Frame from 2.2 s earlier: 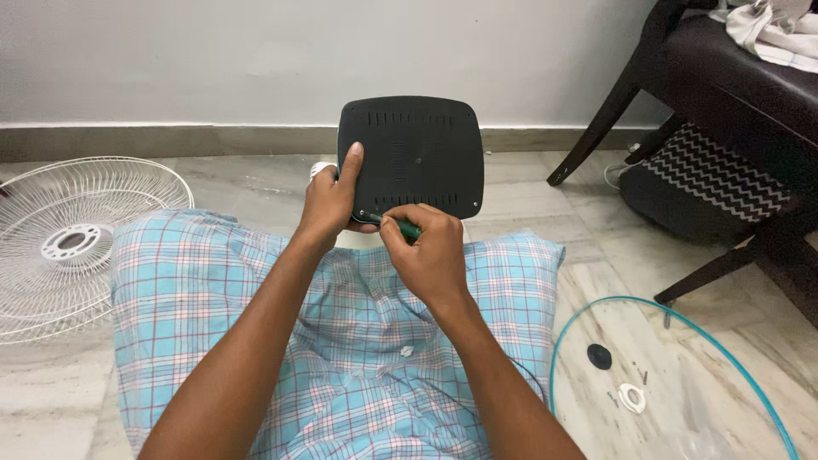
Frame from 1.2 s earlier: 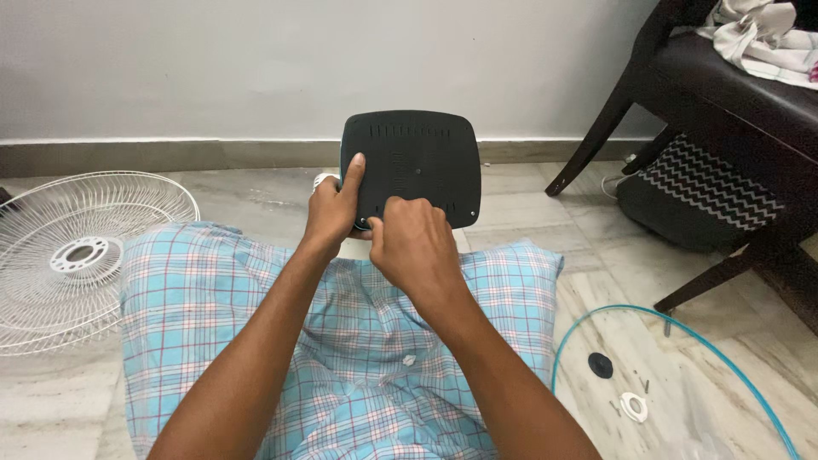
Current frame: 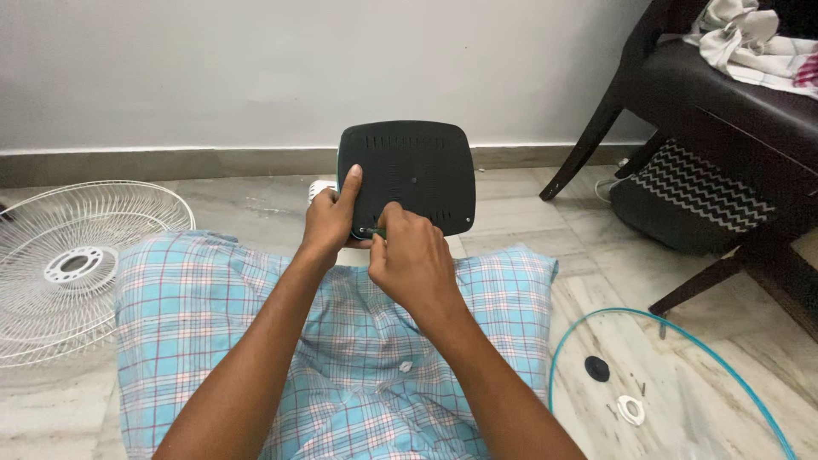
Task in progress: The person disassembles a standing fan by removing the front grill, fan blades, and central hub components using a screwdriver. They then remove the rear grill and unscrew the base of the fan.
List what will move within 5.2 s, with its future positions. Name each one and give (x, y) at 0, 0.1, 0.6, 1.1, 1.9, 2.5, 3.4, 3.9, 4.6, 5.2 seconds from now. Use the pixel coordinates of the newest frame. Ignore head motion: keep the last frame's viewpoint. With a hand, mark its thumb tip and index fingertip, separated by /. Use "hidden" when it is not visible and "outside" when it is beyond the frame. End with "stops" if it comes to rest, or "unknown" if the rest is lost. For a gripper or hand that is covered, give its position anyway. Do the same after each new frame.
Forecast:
right hand: (376, 237)/(384, 228) (376, 238)/(393, 236) (381, 240)/(387, 237) (384, 236)/(391, 246) (383, 233)/(391, 243) (382, 237)/(387, 240) (381, 245)/(374, 240) (380, 232)/(386, 247) (371, 239)/(383, 229) (381, 248)/(380, 241)

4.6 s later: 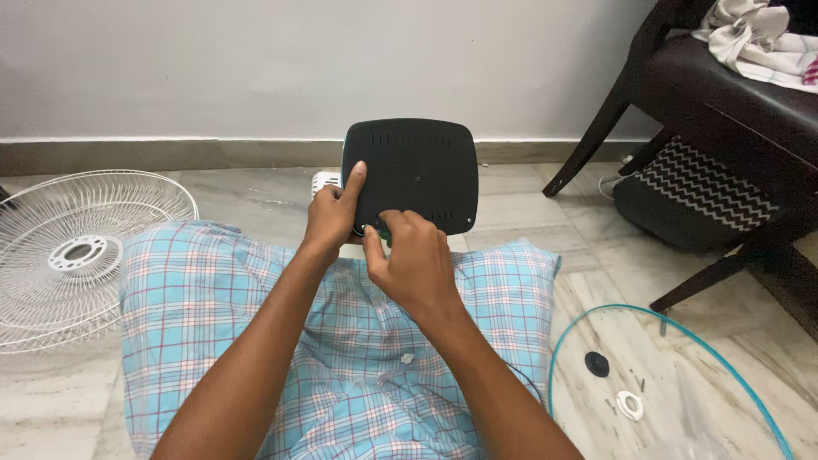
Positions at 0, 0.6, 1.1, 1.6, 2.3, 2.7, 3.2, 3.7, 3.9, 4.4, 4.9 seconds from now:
green-handled screwdriver: (385, 235) (380, 236) hidden hidden (383, 239) (377, 236) (389, 235) (375, 231) (377, 231) (378, 232) (477, 223)
right hand: (372, 233)/(383, 223) (381, 242)/(381, 235) (382, 234)/(379, 237) (379, 233)/(388, 239) (374, 234)/(386, 238) (382, 238)/(384, 241) (380, 240)/(390, 249) (362, 226)/(369, 253) (364, 229)/(371, 251) (366, 234)/(368, 233) (453, 224)/(454, 222)

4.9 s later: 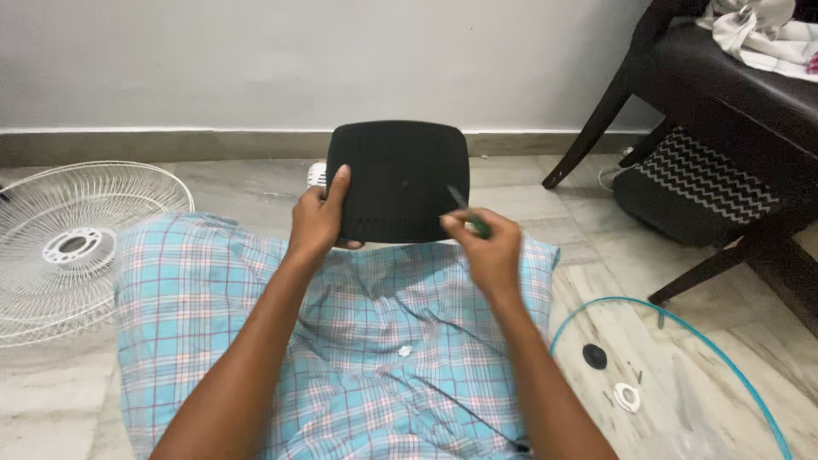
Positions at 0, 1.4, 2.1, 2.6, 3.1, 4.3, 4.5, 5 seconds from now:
fan with black base: (399, 181) (374, 234) (374, 234) (374, 234) (359, 238) (360, 199) stops
green-handled screwdriver: (473, 218) (634, 380) (624, 378) (616, 318) (473, 281) (467, 272) (465, 267) (463, 262)
small silver screw: (462, 219) (462, 219) (462, 219) (462, 219) (462, 219) (445, 242) stops
left hand: (343, 168)/(344, 201) (593, 361)/(593, 356) (590, 387)/(594, 377) (586, 313)/(585, 299) (423, 294)/(444, 230) (393, 239)/(421, 217) stops
right hand: (448, 219)/(449, 217) (616, 373)/(622, 375) (613, 376)/(622, 375) (617, 316)/(604, 315) (464, 277)/(467, 276) (457, 265)/(460, 255) (454, 259)/(458, 255) (453, 248)/(457, 270)

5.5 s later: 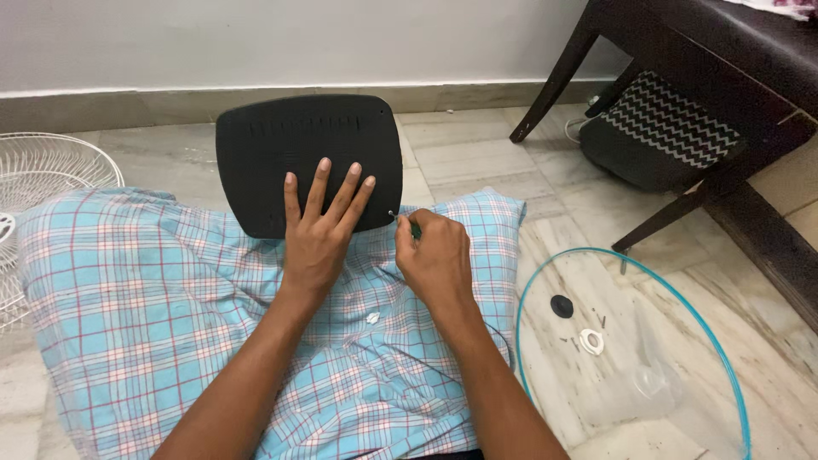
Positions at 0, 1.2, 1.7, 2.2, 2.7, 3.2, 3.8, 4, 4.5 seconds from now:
green-handled screwdriver: (414, 230) (404, 228) (401, 228) (398, 229) (403, 229) (400, 223) (395, 215) (399, 221) (409, 230)
right hand: (401, 220)/(406, 227) (393, 223)/(401, 243) (391, 212)/(400, 248) (389, 225)/(398, 236) (390, 215)/(408, 246) (393, 223)/(402, 227) (395, 213)/(403, 229) (394, 216)/(396, 221) (401, 226)/(400, 218)

